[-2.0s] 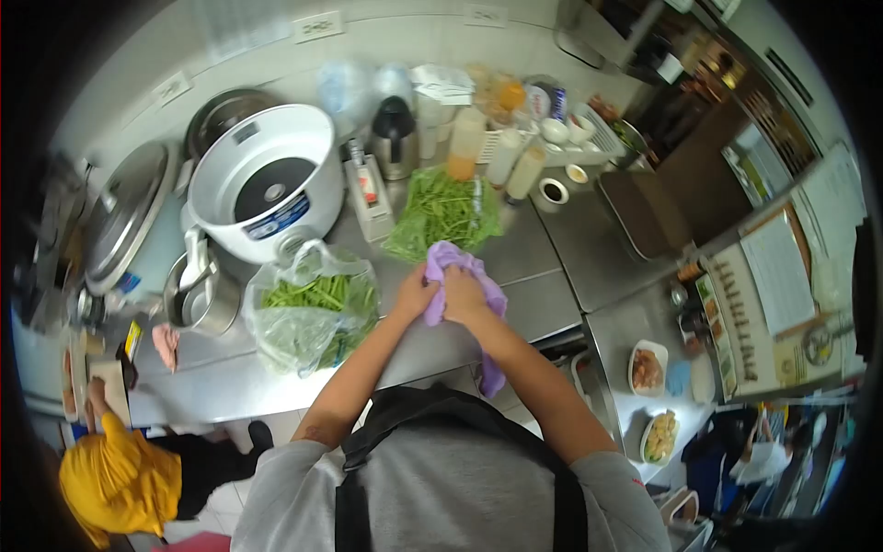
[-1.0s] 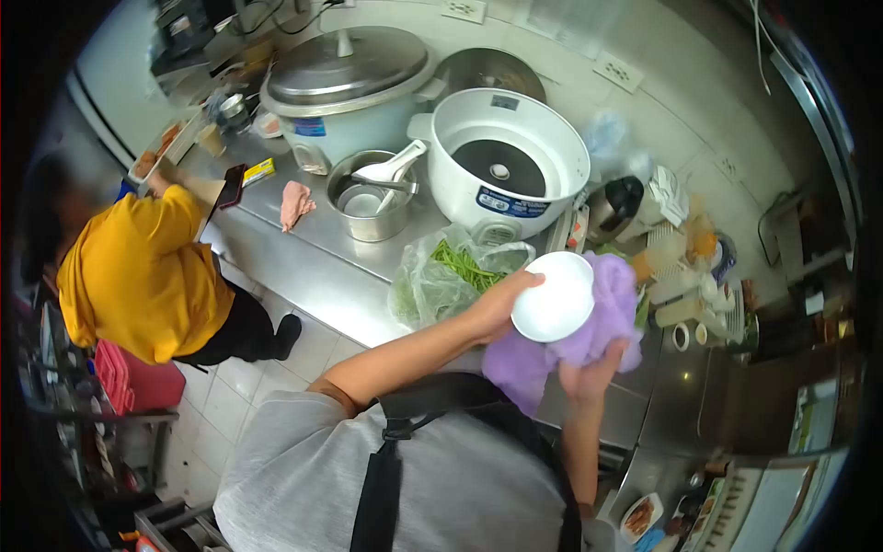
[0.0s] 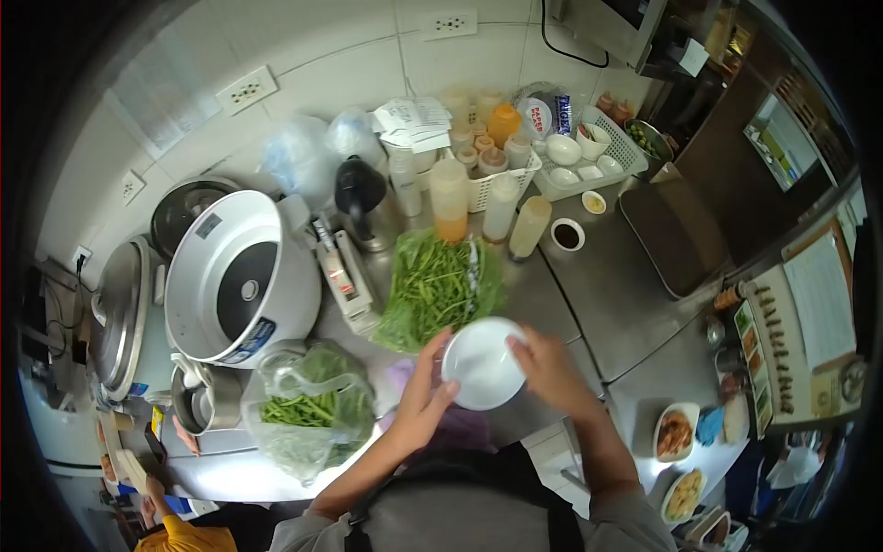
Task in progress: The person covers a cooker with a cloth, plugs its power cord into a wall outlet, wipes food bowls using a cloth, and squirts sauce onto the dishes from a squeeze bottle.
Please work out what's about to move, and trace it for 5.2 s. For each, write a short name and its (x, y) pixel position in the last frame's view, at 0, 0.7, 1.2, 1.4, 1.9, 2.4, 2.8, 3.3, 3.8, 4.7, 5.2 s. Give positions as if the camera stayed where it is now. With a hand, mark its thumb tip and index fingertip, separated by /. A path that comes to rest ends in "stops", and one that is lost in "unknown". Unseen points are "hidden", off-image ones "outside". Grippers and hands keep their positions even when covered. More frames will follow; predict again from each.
purple cloth: (448, 421) (463, 376) (466, 380) (471, 410) (482, 459) (495, 516) outside (77, 382) (127, 323) (132, 323) (140, 319)
small round white bowl: (484, 363) (564, 153) (566, 151) (566, 151) (566, 151) (566, 151) hidden hidden hidden hidden hidden
left hand: (461, 382)/(452, 340) (467, 407)/(452, 395) (422, 369)/(437, 369) (448, 375)/(467, 375) (427, 448)/(429, 417) (377, 544)/(417, 520) outside unknown
right hand: (512, 340)/(512, 340) (588, 140)/(588, 146) (511, 383)/(492, 336) (485, 442)/(478, 414) (559, 485)/(557, 469) outside/(539, 506) outside (97, 332)/(105, 320) (394, 369)/(402, 347) (262, 214)/(275, 219) (264, 219)/(278, 225)

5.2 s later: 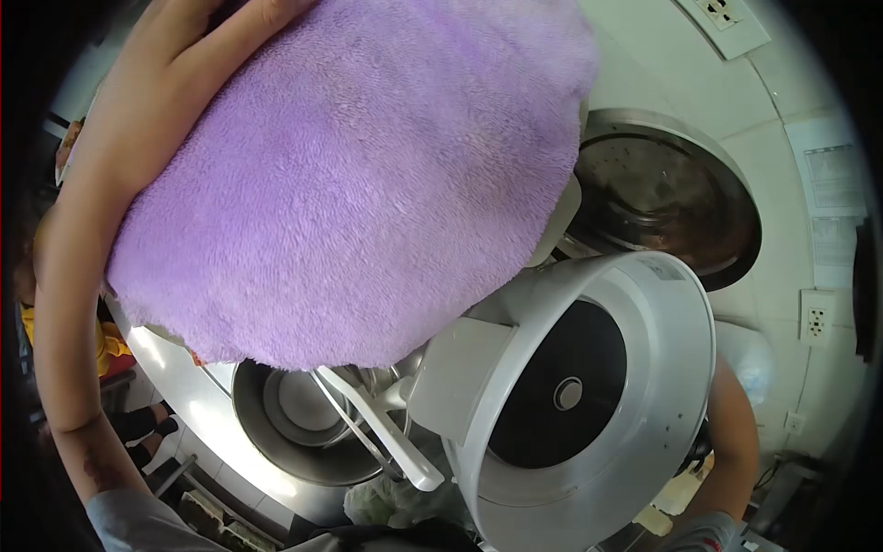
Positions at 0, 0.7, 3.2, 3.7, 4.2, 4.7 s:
large round steel lid: (655, 200) (655, 200) hidden hidden (753, 73) (735, 49)
black power cord: hidden hidden hidden hidden (653, 205) (767, 312)
right hand: (680, 398)/(666, 403) (685, 328)/(672, 326) unknown

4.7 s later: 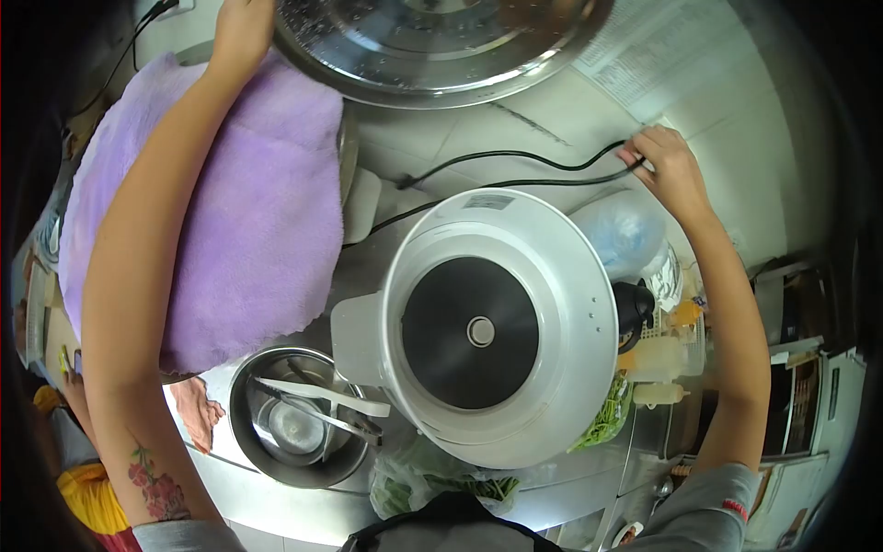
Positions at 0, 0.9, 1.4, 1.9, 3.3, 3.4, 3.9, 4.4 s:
large round steel lid: (441, 21) (436, 16) (448, 0) outside (514, 58) (521, 74) (540, 177) (567, 226)
black power cord: (579, 168) (539, 267) (584, 247) (579, 281) (588, 192) (600, 196) (614, 196) (630, 195)
left hand: outside outside outside outside (368, 7)/outside (381, 23)/outside (489, 136)/(504, 114) (535, 229)/(548, 170)
right hand: (626, 156)/(637, 155) (563, 225)/(564, 224) (784, 299)/(783, 291) (784, 308)/(777, 308) (655, 141)/(646, 156) (661, 153)/(656, 164) (600, 497)/(605, 480) (578, 548)/(578, 538)

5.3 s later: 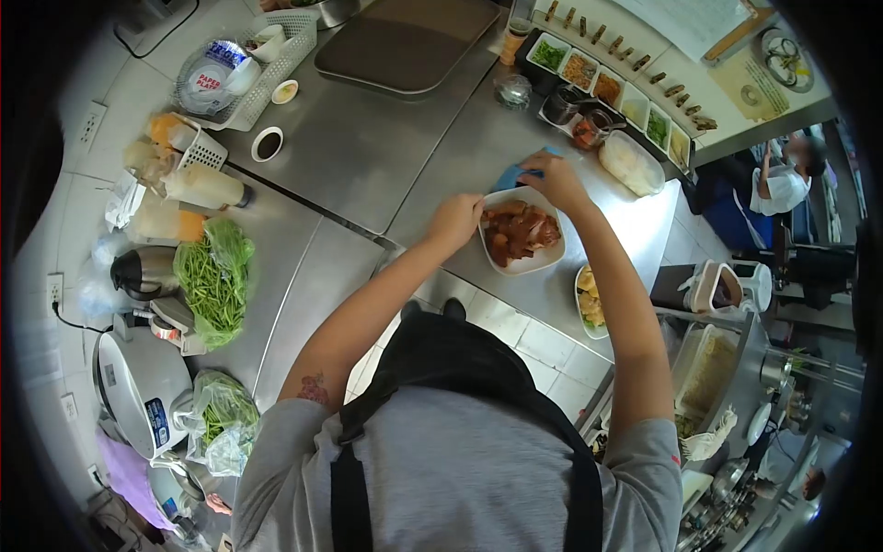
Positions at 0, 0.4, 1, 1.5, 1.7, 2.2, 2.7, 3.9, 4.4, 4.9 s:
blue cloth: (519, 171) (510, 167) (547, 215) (526, 319) (617, 379) (628, 231) (618, 249) hidden (617, 262) (617, 262)
white bowl of brown roast chicken: (520, 230) (506, 227) (491, 215) (490, 182) stops
white bowl of pale chicken and greens: (589, 299) (589, 299) (589, 299) (589, 299) (589, 299) (602, 291) (589, 288) (560, 238) stops
metal tongs: hidden hidden hidden hidden hidden hidden hidden (168, 468) (182, 459) (481, 220)
left hand: (485, 202)/(481, 205) (486, 180)/(484, 181) (452, 200)/(459, 190) (455, 177)/(449, 162) (519, 232)/(521, 220) (571, 297)/(564, 278) (565, 272)/(561, 291) (163, 496)/(160, 499) (197, 496)/(190, 500) (352, 433)/(342, 431)
right hand: (520, 178)/(525, 168) (508, 183)/(503, 171) (549, 223)/(557, 230) (547, 326)/(550, 340) (628, 352)/(624, 360) (626, 245)/(623, 237) (618, 254)/(609, 242) (278, 373)/(274, 355) (222, 472)/(221, 468) (467, 332)/(469, 312)

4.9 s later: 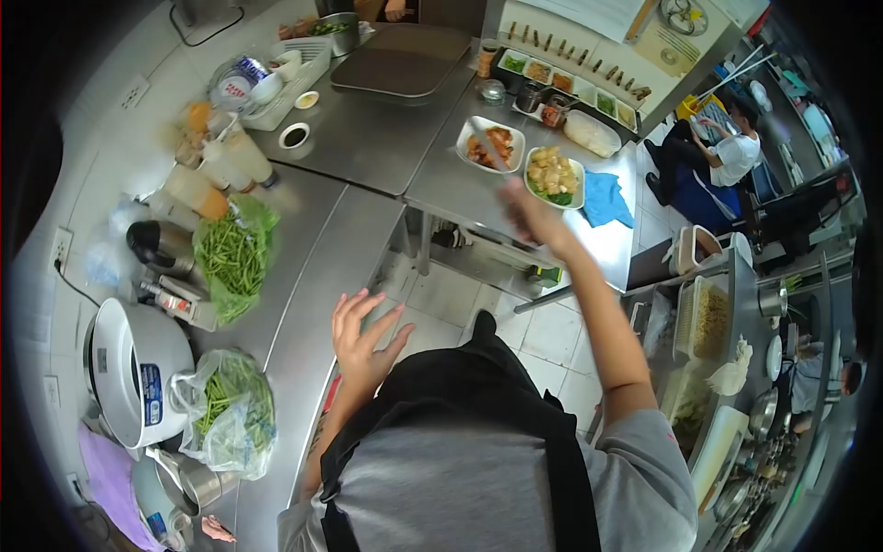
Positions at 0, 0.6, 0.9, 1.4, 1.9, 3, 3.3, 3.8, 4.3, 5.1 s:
metal tongs: (494, 155) (584, 157) (575, 154) (591, 176) (592, 165) (582, 141) (600, 162) (601, 178) (534, 168) (184, 495)
left hand: (407, 328)/(400, 312) (521, 264)/(522, 248) (525, 259)/(525, 245) (533, 244)/(534, 232) (527, 243)/(527, 231) (499, 243)/(498, 234) (509, 234)/(509, 223) (522, 230)/(524, 219) (533, 217)/(525, 208) (187, 506)/(196, 504)
right hand: (508, 196)/(502, 201) (608, 162)/(607, 171) (598, 164)/(592, 160) (614, 197)/(613, 183) (614, 184)/(612, 170) (608, 152)/(604, 150) (621, 181)/(619, 177) (614, 199)/(615, 186) (560, 206)/(556, 172) (367, 347)/(340, 334)

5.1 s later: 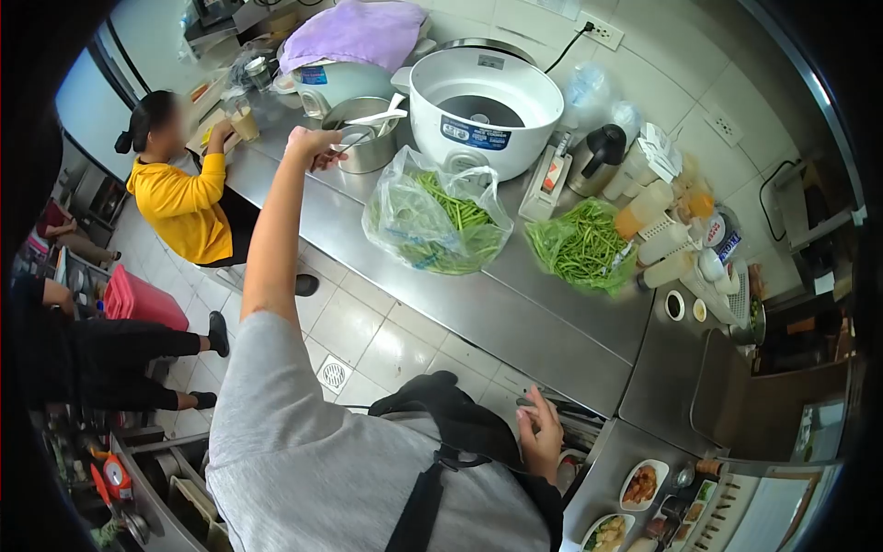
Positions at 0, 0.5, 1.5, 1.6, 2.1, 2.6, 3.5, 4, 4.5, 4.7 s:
metal tongs: (352, 135) (368, 127) hidden hidden hidden hidden hidden hidden hidden hidden
left hand: (339, 135)/(339, 146) (369, 124)/(352, 137) (464, 161)/(466, 143) (567, 307)/(574, 299) outside outside (582, 549)/(578, 547) (603, 522)/(601, 513) (613, 518)/(613, 515) (618, 516)/(619, 511)
right hand: (523, 414)/(536, 388) (558, 447)/(572, 427) outside outside outside outside outside outside (627, 550)/(630, 550) (630, 542)/(635, 537)

